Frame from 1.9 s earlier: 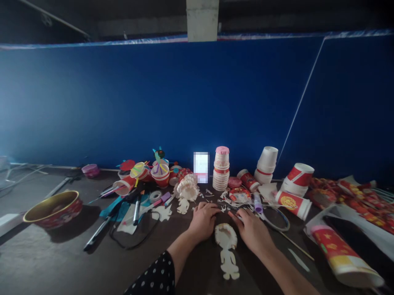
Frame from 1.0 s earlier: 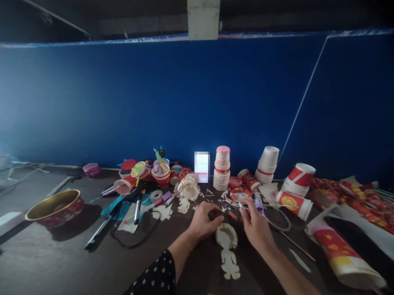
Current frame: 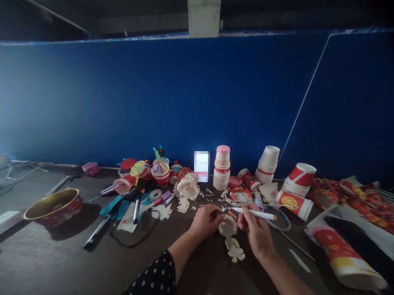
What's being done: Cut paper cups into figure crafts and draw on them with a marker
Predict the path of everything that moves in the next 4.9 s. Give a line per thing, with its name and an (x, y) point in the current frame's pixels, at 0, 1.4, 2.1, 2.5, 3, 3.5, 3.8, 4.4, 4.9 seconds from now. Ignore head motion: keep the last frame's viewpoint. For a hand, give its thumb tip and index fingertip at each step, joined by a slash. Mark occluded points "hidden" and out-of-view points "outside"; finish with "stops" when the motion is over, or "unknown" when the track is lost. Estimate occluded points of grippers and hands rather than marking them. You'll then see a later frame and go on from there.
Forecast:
white paper-cup figure cutout: (231, 237) (231, 243) (232, 245) stops
white marker with orange end: (253, 213) (253, 214) (246, 217) (247, 217) (255, 216) (255, 218) (259, 223) (248, 225) (245, 226)
left hand: (222, 215)/(223, 214) (222, 226)/(222, 224) (224, 242)/(230, 220) (226, 243)/(228, 223) (228, 242)/(227, 221) (229, 245)/(226, 221) (229, 245)/(225, 220) (229, 246)/(228, 221) (227, 242)/(228, 222)
right hand: (244, 207)/(242, 212) (242, 209)/(242, 211) (235, 217)/(238, 225) (236, 215)/(239, 223) (242, 212)/(243, 217) (242, 214)/(243, 217) (245, 219)/(247, 224) (237, 224)/(240, 229) (235, 225)/(237, 229)

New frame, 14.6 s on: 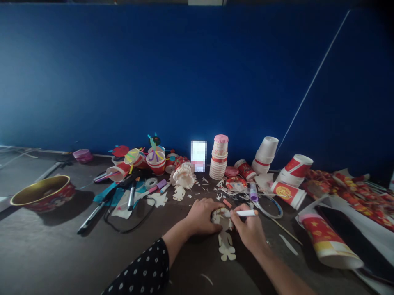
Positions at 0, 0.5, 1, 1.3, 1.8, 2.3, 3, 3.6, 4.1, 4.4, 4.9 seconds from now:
right hand: (231, 210)/(234, 216) (230, 211)/(233, 216) (231, 210)/(233, 216) (230, 211)/(232, 217) (229, 211)/(232, 217) (239, 209)/(242, 218) (235, 210)/(237, 217) stops

